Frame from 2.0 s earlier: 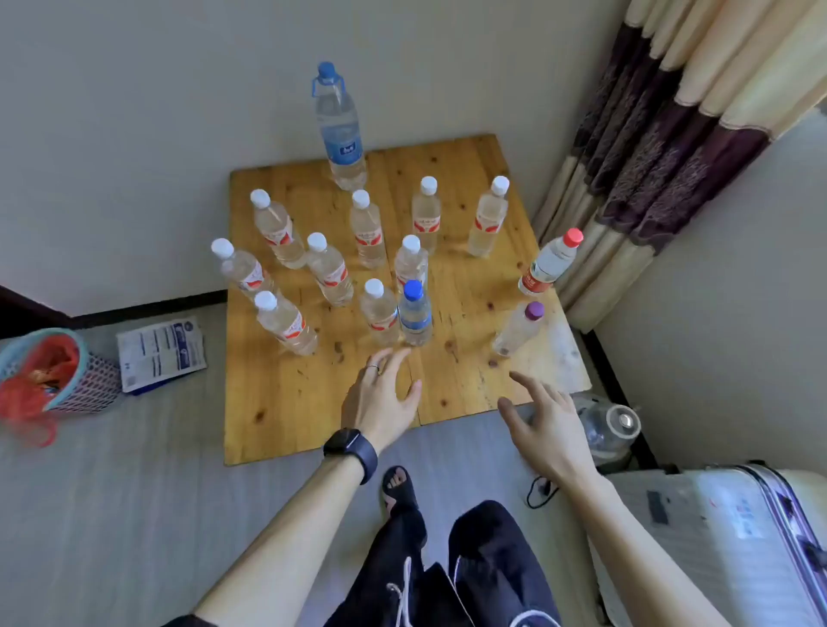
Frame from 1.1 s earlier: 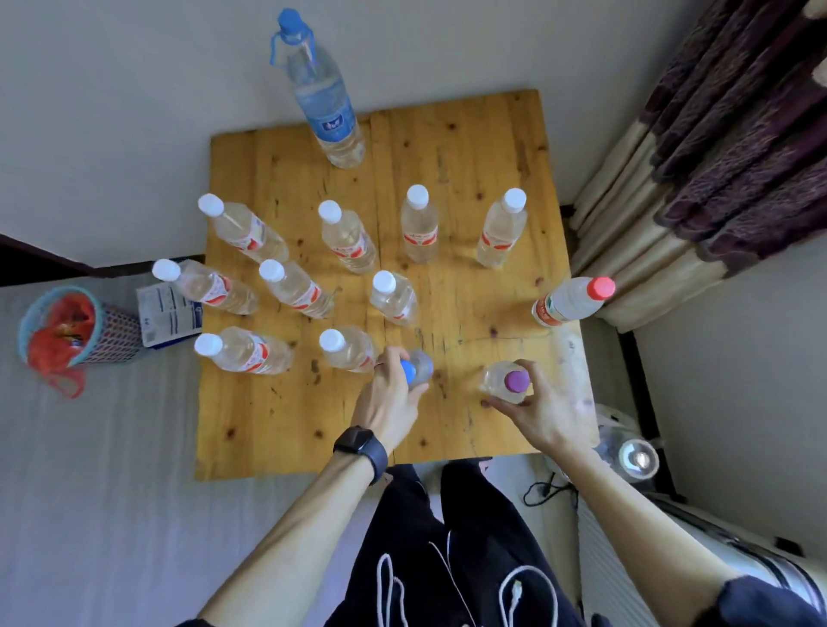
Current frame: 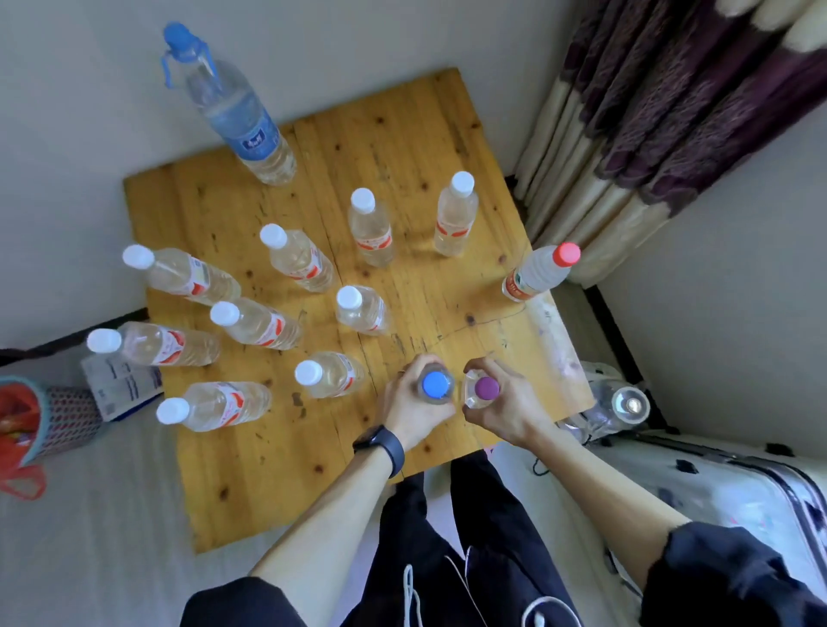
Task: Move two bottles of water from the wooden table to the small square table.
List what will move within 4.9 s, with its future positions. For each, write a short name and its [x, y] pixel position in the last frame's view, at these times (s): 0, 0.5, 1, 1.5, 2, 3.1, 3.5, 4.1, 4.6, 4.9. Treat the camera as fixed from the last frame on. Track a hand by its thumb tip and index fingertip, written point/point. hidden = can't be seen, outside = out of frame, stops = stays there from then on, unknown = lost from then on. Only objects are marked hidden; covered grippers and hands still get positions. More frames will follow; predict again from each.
small blue-capped water bottle: [435, 384] [552, 512] outside outside hidden hidden hidden hidden hidden hidden
purple-capped water bottle: [481, 388] [614, 593] outside outside hidden hidden hidden hidden hidden outside
left hand: [452, 406]/[442, 369] [556, 547]/[573, 496] outside outside unknown
right hand: [464, 412]/[465, 373] [584, 609]/[633, 593] outside outside unknown

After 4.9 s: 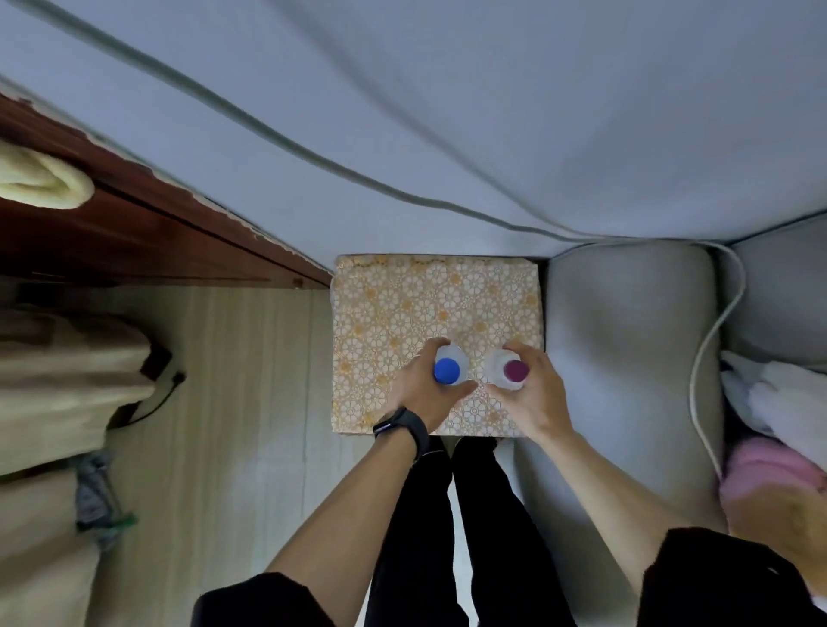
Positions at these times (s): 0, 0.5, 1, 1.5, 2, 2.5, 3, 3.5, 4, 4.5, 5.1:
small blue-capped water bottle: [450, 366] [445, 368] [488, 289] [502, 249] [498, 261] [506, 248] [505, 252] [505, 252] [505, 252] hidden hidden
purple-capped water bottle: [507, 368] [515, 373] [537, 283] [541, 254] [540, 253] [545, 251] [544, 256] [544, 256] [544, 256] hidden hidden
left hand: [478, 379]/[451, 343] [470, 382]/[433, 341] [511, 298]/[485, 269] [523, 265]/[493, 240] [509, 289]/[477, 245] [515, 259]/[504, 235] [517, 268]/[481, 228] [479, 362]/[452, 317] outside unknown
right hand: [484, 388]/[504, 347] [491, 383]/[522, 361] [520, 287]/[541, 276] [526, 262]/[540, 254] [529, 302]/[552, 276] [540, 252]/[556, 242] [533, 276]/[559, 251] [529, 349]/[515, 334] outside unknown

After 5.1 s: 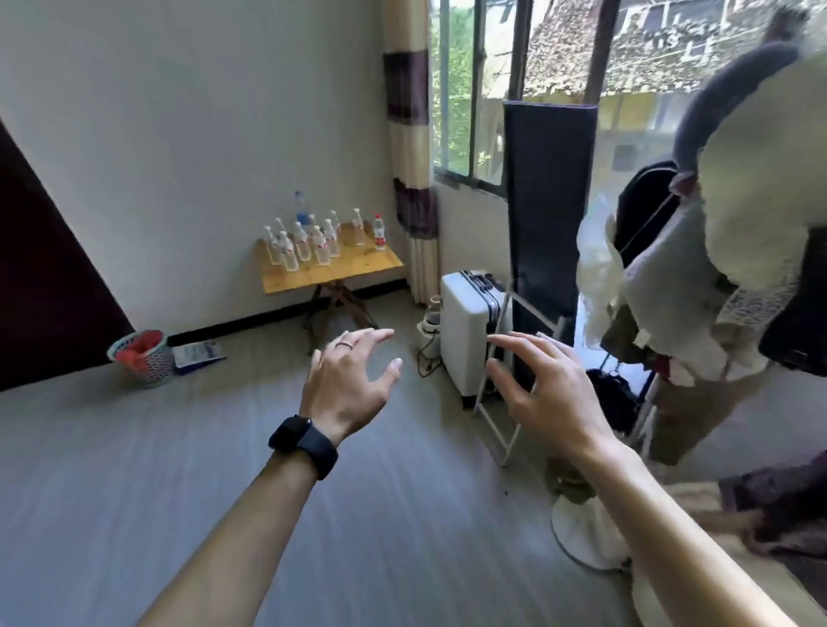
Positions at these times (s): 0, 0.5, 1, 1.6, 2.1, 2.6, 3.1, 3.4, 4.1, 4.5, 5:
white-capped water bottle with red label: [358, 228] [358, 228] [358, 228] [358, 228] [358, 228] [358, 228] [355, 226] [358, 232] [358, 248] stops
left hand: [396, 361]/[390, 333] [331, 250]/[326, 238] [336, 210]/[332, 206] [329, 208]/[326, 204] [343, 201]/[342, 199] [350, 202]/[349, 201] [356, 213]/[348, 208] [358, 218]/[355, 214] [356, 230]/[354, 227] stops
right hand: [489, 364]/[490, 336] [388, 243]/[386, 229] [379, 205]/[377, 197] [357, 200]/[357, 195] [360, 196]/[361, 193] [364, 200]/[365, 199] [367, 214]/[379, 214] [369, 214]/[376, 219] [363, 228]/[368, 227] stops

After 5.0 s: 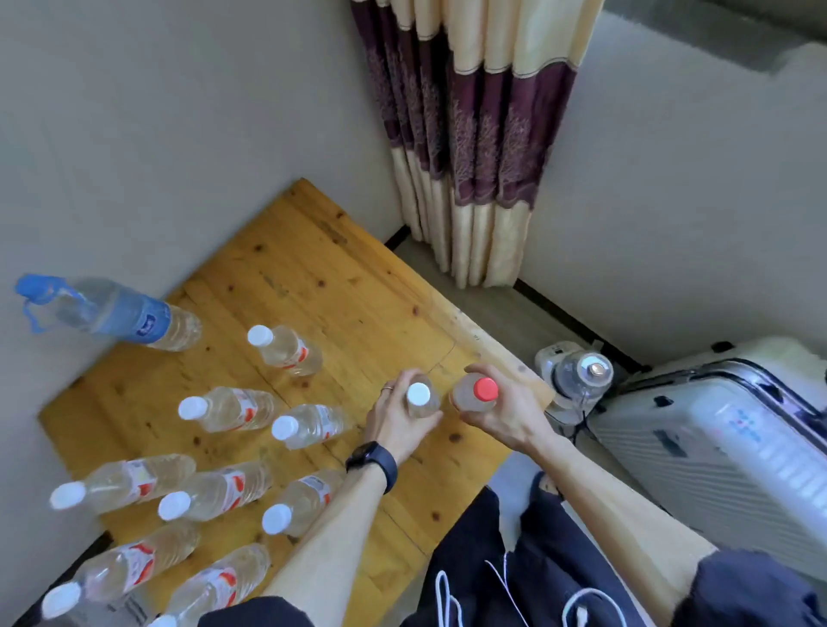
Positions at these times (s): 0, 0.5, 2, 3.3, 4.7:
white-capped water bottle with red label: [420, 398] [667, 477] hidden hidden hidden
red-capped water bottle: [474, 393] [782, 574] hidden hidden hidden
left hand: [442, 411]/[426, 375] [704, 528]/[720, 475] unknown
right hand: [462, 416]/[467, 370] [772, 600]/[825, 569] unknown

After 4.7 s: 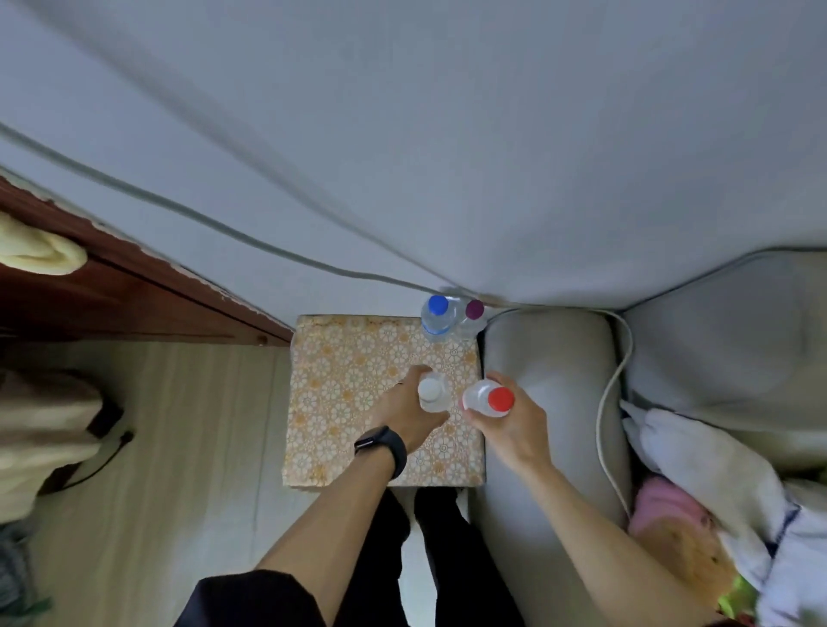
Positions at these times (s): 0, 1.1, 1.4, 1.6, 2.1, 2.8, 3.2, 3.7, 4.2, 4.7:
white-capped water bottle with red label: [434, 393] [440, 344] [440, 343] [439, 344] [440, 347] [440, 347] hidden hidden hidden hidden
red-capped water bottle: [487, 398] [476, 342] [476, 342] [474, 344] [477, 345] [477, 345] hidden hidden hidden hidden
left hand: [448, 411]/[432, 369] [447, 364]/[428, 337] [449, 363]/[430, 336] [448, 366]/[429, 337] [430, 382]/[410, 338] [105, 527]/[80, 484] outside unknown
right hand: [463, 415]/[483, 379] [457, 352]/[478, 335] [456, 360]/[473, 339] [463, 371]/[471, 343] [472, 374]/[492, 342] [166, 465]/[157, 434] outside unknown

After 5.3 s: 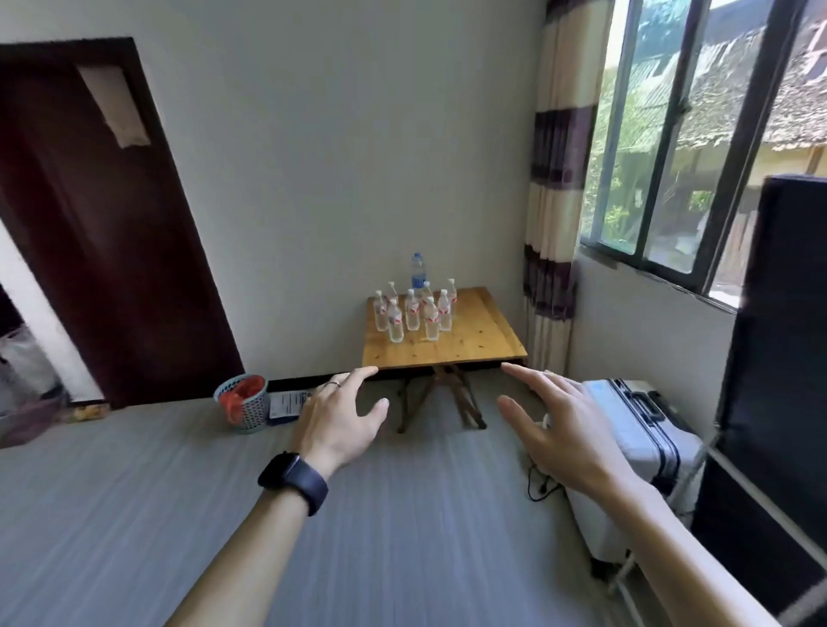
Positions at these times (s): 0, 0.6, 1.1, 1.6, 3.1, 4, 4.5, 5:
white-capped water bottle with red label: [394, 321] [394, 321] [394, 321] [394, 321] [398, 330] [432, 320] [509, 325] [578, 394]
white-capped water bottle with red label: [430, 319] [430, 319] [430, 319] [430, 319] [422, 325] [449, 322] [515, 342] [563, 421]
left hand: [383, 402]/[375, 370] [384, 319]/[380, 308] [385, 292]/[383, 287] [399, 298]/[397, 296] [402, 322]/[402, 313] [435, 311]/[436, 305] [501, 318]/[511, 312] [560, 378]/[581, 377]
right hand: [502, 401]/[503, 364] [454, 301]/[453, 292] [425, 280]/[428, 275] [429, 295]/[434, 290] [412, 317]/[423, 311] [438, 312]/[449, 307] [501, 325]/[514, 322] [555, 387]/[569, 400]

